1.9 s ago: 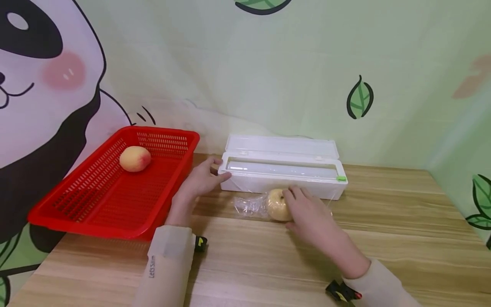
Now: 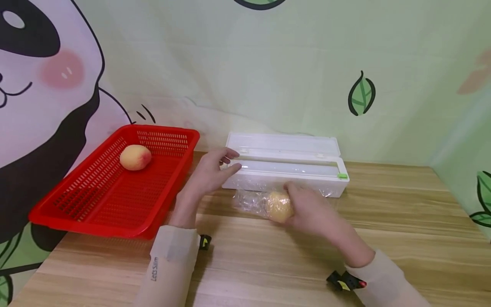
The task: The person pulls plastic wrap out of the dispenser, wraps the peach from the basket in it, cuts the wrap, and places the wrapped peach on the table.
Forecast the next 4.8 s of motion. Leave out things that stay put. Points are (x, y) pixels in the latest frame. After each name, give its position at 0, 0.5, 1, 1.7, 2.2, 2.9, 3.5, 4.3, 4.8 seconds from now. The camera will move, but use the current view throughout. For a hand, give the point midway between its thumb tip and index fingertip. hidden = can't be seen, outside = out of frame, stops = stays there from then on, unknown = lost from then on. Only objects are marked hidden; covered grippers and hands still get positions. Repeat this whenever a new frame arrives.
peach in clear plastic wrap: (279, 207) (279, 210) (279, 210) (281, 207) (281, 204) (281, 206) (284, 209) (286, 196) (285, 192)
left hand: (239, 162) (264, 200) (269, 204) (269, 199) (267, 195) (270, 196) (262, 189) (265, 188) (267, 183)
right hand: (277, 202) (277, 206) (278, 202) (301, 205) (301, 194) (276, 204) (279, 204) (281, 196) (281, 192)

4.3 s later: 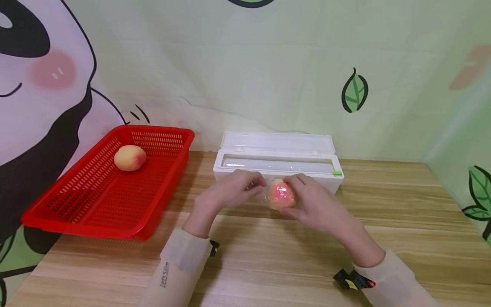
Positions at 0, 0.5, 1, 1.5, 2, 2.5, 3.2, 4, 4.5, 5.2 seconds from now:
peach in clear plastic wrap: (281, 194) (280, 191) (280, 187) (280, 184) (280, 180) (279, 178) (278, 177) (276, 173) (270, 161) (275, 166)
left hand: (261, 187) (262, 181) (265, 170) (266, 167) (267, 163) (267, 161) (267, 160) (270, 165) (262, 153) (267, 158)
right hand: (276, 195) (276, 190) (276, 187) (274, 185) (276, 182) (273, 182) (272, 180) (275, 177) (283, 188) (295, 171)

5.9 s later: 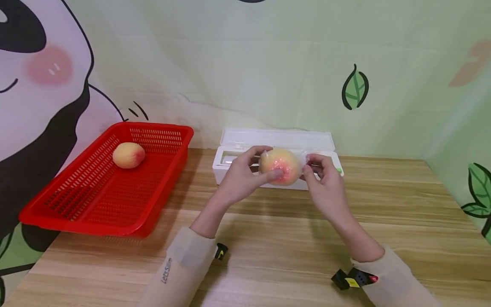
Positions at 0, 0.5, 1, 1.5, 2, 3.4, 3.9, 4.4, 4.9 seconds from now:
peach in clear plastic wrap: (280, 166) (284, 170) (289, 176) (291, 177) (292, 180) (285, 170) (281, 171) (288, 165) (289, 167)
left hand: (273, 160) (276, 166) (280, 171) (281, 173) (283, 178) (277, 161) (268, 154) (271, 149) (274, 160)
right hand: (298, 162) (297, 163) (302, 168) (301, 161) (299, 165) (284, 164) (284, 164) (286, 161) (288, 160)

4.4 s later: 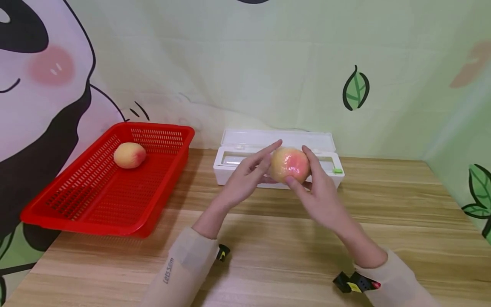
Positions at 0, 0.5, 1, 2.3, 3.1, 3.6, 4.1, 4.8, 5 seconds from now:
peach in clear plastic wrap: (289, 165) (290, 167) (292, 171) (355, 190) (401, 197) hidden hidden (427, 202) (427, 202)
left hand: (272, 149) (275, 160) (280, 166) (256, 166) (249, 166) (245, 166) stops
right hand: (286, 161) (289, 160) (287, 165) (338, 182) (385, 187) unknown

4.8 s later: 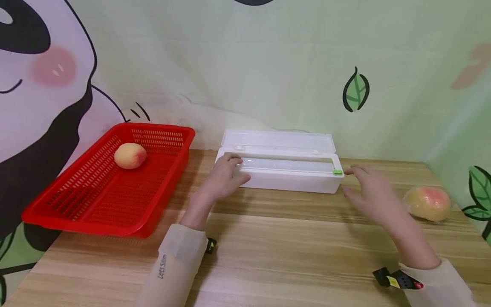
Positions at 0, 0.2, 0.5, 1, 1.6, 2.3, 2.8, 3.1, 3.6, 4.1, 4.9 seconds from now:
left hand: (244, 167) (244, 166) (243, 165) (243, 163) (243, 160) (239, 156) (236, 154) (236, 155) (235, 153) (235, 152) (233, 149)
right hand: (332, 178) (321, 177) (307, 173) (307, 170) (311, 164) (314, 159) (316, 157) (318, 157) (320, 154) (323, 153) (327, 153)

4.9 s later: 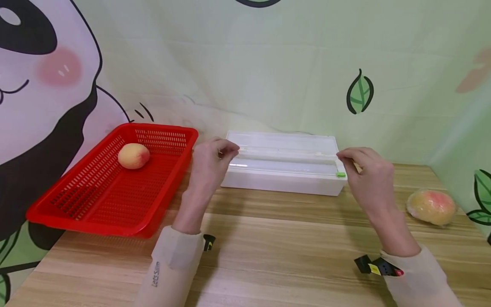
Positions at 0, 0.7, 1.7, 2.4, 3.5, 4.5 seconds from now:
clear plastic wrap sheet: (288, 158) (288, 158) (289, 163) (290, 168) (292, 172) (290, 184)
left hand: (236, 150) (235, 148) (232, 157) (230, 160) (227, 166) (228, 185)
right hand: (331, 155) (334, 155) (339, 164) (345, 171) (353, 176) (347, 209)

